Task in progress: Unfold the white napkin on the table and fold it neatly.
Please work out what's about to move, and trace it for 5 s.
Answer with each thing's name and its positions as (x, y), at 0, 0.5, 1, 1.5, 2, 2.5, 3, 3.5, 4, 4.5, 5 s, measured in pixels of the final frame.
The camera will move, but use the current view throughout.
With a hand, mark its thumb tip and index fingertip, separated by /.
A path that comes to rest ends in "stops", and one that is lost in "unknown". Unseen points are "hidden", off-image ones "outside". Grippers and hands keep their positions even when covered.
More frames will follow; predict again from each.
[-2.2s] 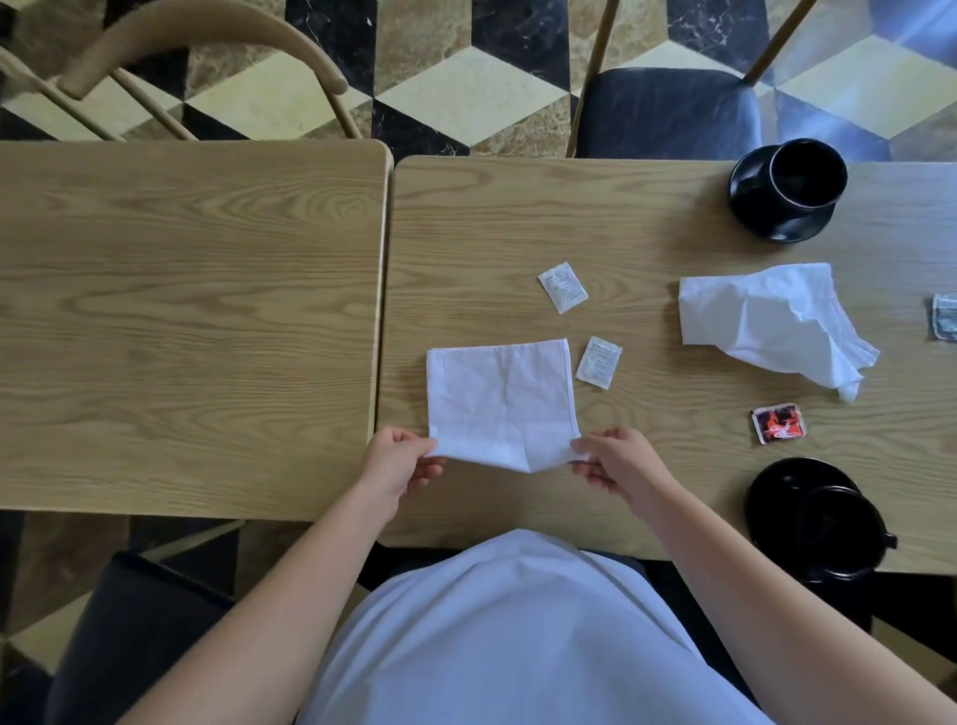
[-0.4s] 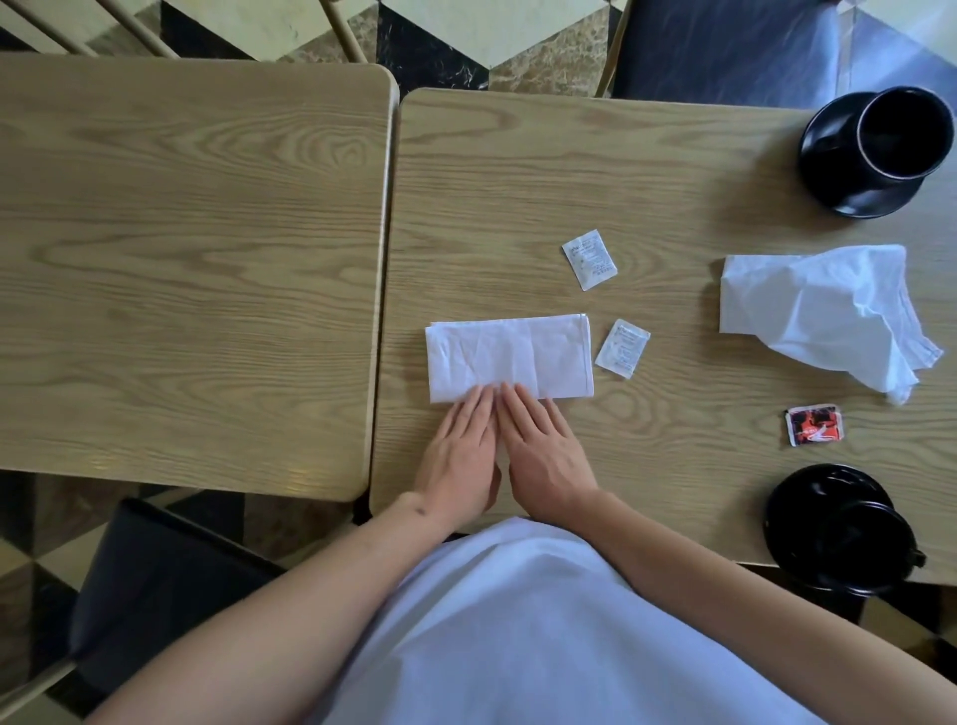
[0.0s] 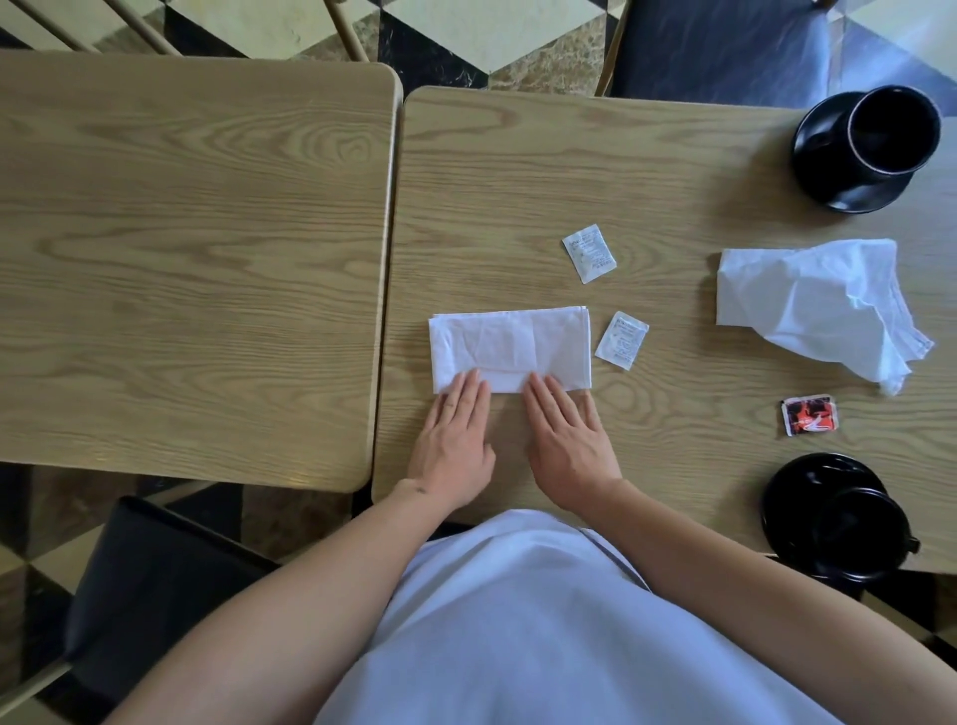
white cloth napkin: (511, 348) (510, 351) (509, 352) (529, 370) (533, 370) (537, 341) (540, 322) (533, 321) stops
left hand: (485, 445)/(478, 381) (450, 408)/(443, 371) (497, 389)/(500, 394) (483, 362)/(480, 359) (499, 408)/(486, 374) (499, 373)/(510, 361) (519, 314)/(518, 316) (505, 295)/(511, 308) (493, 311)/(486, 321) (506, 418)/(522, 356) (515, 422)/(523, 354)
right hand: (539, 443)/(532, 386) (565, 432)/(574, 379) (558, 329)/(565, 299) (556, 428)/(562, 439) (573, 400)/(576, 391) (577, 376)/(562, 357) (543, 362)/(566, 317) (564, 307)/(565, 319) (566, 294)/(581, 306) (569, 414)/(545, 359) (555, 404)/(548, 349)

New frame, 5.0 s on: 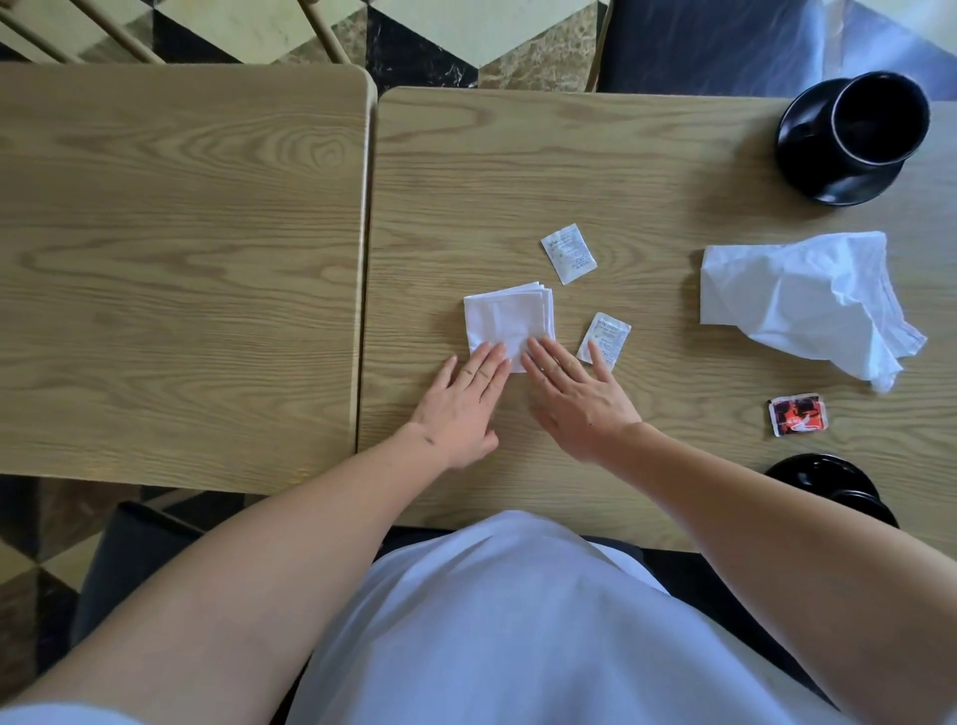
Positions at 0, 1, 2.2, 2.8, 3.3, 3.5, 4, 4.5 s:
white cloth napkin: (508, 323) (554, 403) (661, 481) (668, 487) stops
white cloth napkin: (812, 300) (812, 300) (812, 300) (812, 299) (882, 303) (882, 322) (599, 344) (514, 360)
left hand: (496, 427)/(503, 358) (528, 424)/(521, 414) (648, 475)/(623, 490) (741, 331)/(726, 344) (849, 312)/(822, 302) (824, 304)/(829, 276) (581, 220)/(591, 238) (475, 214)/(502, 194)
right hand: (535, 408)/(528, 352) (578, 425)/(582, 434) (690, 496)/(709, 500) (885, 344)/(890, 379) (838, 311)/(809, 344) (798, 294)/(791, 340) (626, 308)/(645, 272) (519, 290)/(519, 336)

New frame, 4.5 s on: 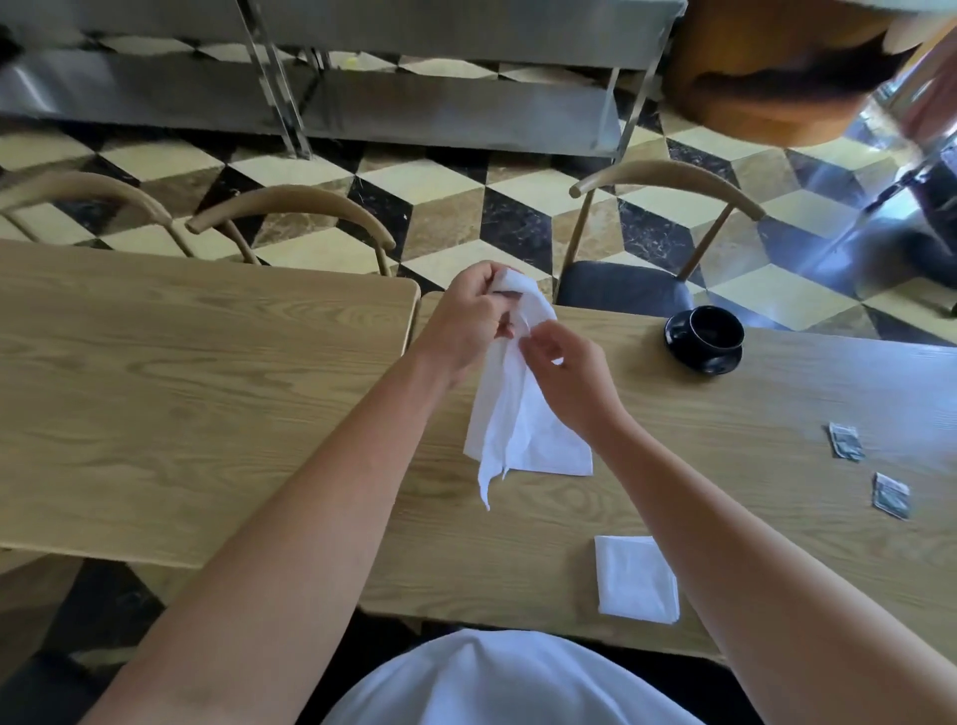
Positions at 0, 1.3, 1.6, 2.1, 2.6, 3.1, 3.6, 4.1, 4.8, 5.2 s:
white cloth napkin: (517, 401) (549, 284) (579, 333) (551, 375) (574, 390) (545, 381) (540, 191) (522, 373) (521, 413) (533, 395)
left hand: (509, 299)/(520, 296) (513, 235)/(494, 151) (537, 231)/(530, 217) (467, 259)/(438, 260) (529, 332)/(530, 325) (421, 318)/(428, 338) (431, 111)/(427, 99) (416, 431)/(421, 424) (437, 443)/(432, 455) (454, 346)/(446, 357)
right hand: (525, 343)/(527, 358) (569, 193)/(560, 197) (540, 230)/(520, 216) (606, 348)/(623, 353) (567, 329)/(574, 333) (623, 344)/(643, 361) (693, 148)/(685, 126) (619, 471)/(608, 461) (627, 471)/(620, 476) (626, 369)/(628, 376)

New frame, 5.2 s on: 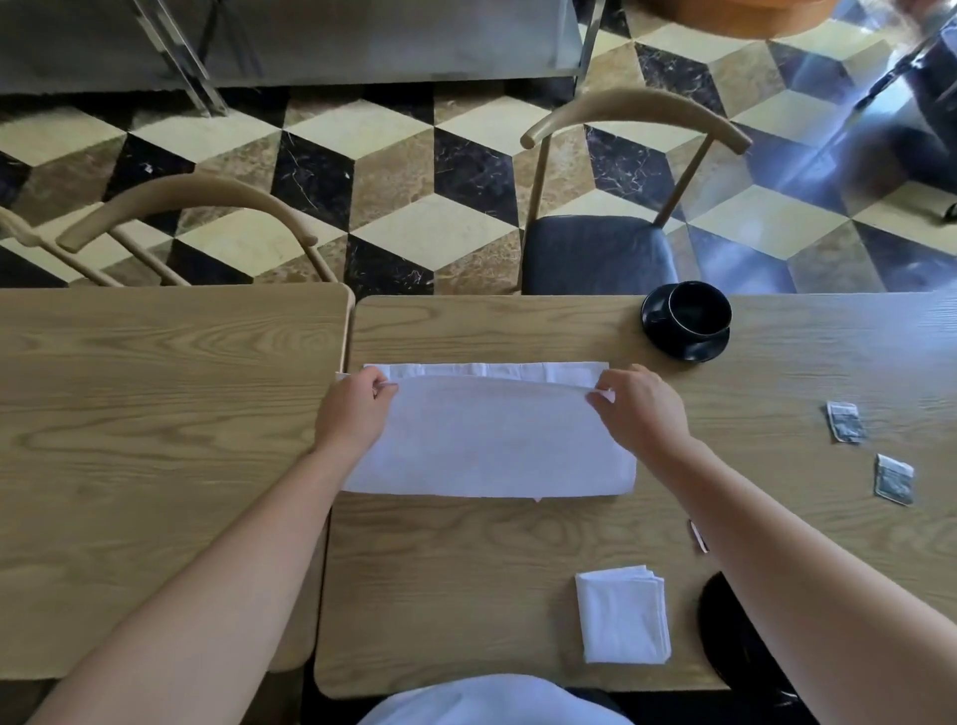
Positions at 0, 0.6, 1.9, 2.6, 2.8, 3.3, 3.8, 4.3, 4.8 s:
white cloth napkin: (490, 431) (488, 425) (488, 419) (488, 417) (488, 417) (485, 420) (486, 423) (463, 430) (441, 428)
left hand: (389, 386)/(382, 400) (372, 383)/(364, 388) (368, 372)/(357, 379) (467, 529)/(465, 478) (456, 521)/(443, 473) (396, 509)/(358, 481) (460, 499)/(465, 515) (525, 472)/(537, 477) (409, 404)/(407, 418)
right hand: (596, 392)/(599, 397) (584, 403)/(597, 400) (604, 374)/(604, 385) (488, 523)/(485, 478) (500, 522)/(502, 481) (582, 507)/(604, 470) (597, 448)/(601, 459) (510, 478)/(510, 474) (530, 378)/(535, 380)

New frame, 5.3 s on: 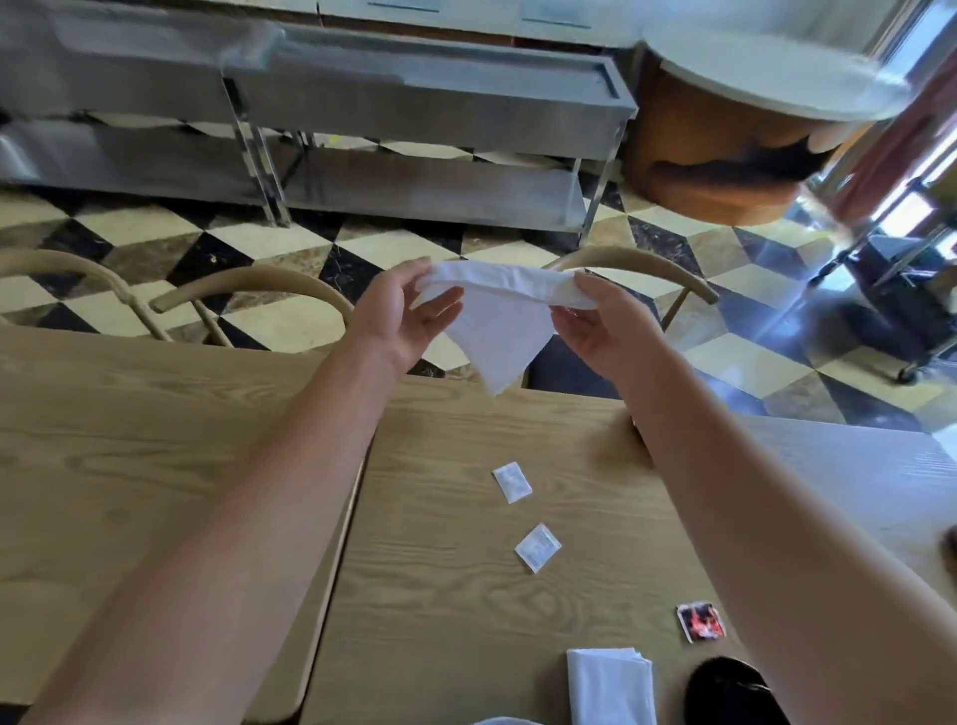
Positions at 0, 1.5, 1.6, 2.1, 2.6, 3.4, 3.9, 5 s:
white cloth napkin: (501, 314) (493, 502) (493, 498) (489, 491) (490, 486) (490, 494) (491, 495) (486, 534)
left hand: (438, 265)/(428, 282) (441, 468)/(445, 478) (441, 456)/(443, 466) (442, 443)/(440, 448) (444, 528)/(441, 502) (453, 605)/(441, 548) (429, 551)/(427, 556) (422, 573)/(424, 573)
right hand: (568, 279)/(565, 281) (547, 481)/(547, 491) (544, 463)/(542, 473) (535, 448)/(535, 460) (527, 541)/(529, 509) (524, 602)/(522, 557) (550, 557)/(556, 555) (551, 580)/(548, 578)

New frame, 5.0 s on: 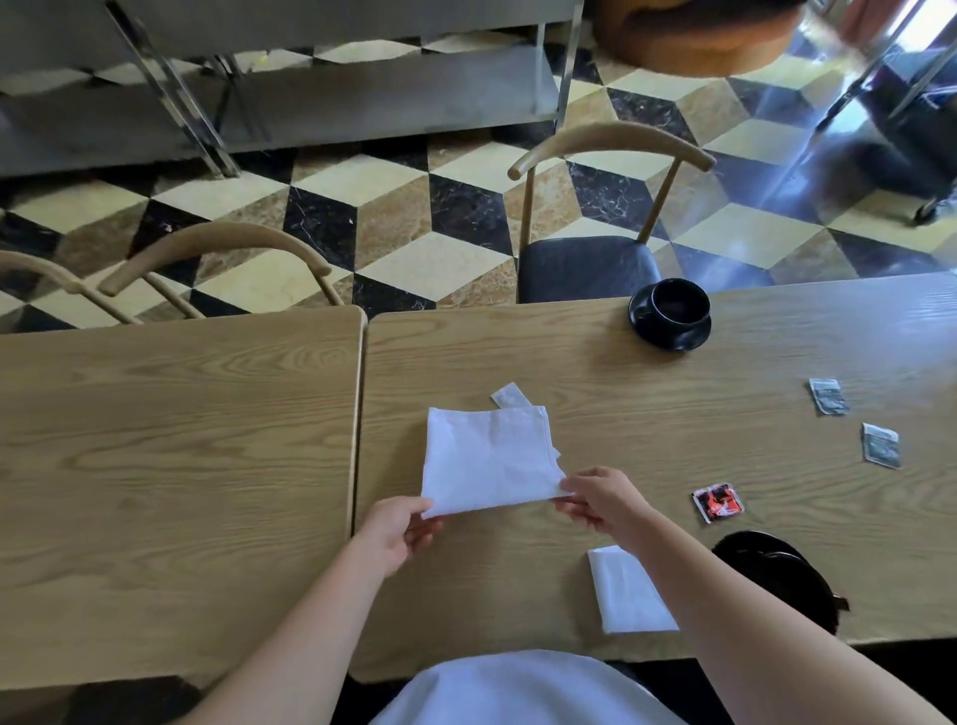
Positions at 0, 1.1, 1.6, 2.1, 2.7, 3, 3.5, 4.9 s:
white cloth napkin: (490, 460) (492, 471) (496, 468) (492, 476) (492, 473) (492, 476) (487, 474) (483, 533)
left hand: (434, 508)/(436, 507) (433, 463)/(434, 472) (450, 450)/(444, 453) (429, 454)/(424, 471) (469, 549)/(473, 501) (460, 547)/(458, 500) (510, 506)/(521, 525) (464, 565)/(476, 562)
right hand: (563, 492)/(559, 492) (544, 446)/(545, 453) (540, 466)/(534, 463) (546, 457)/(551, 473) (509, 555)/(481, 504) (545, 560)/(513, 507) (530, 454)/(540, 430) (511, 568)/(512, 569)

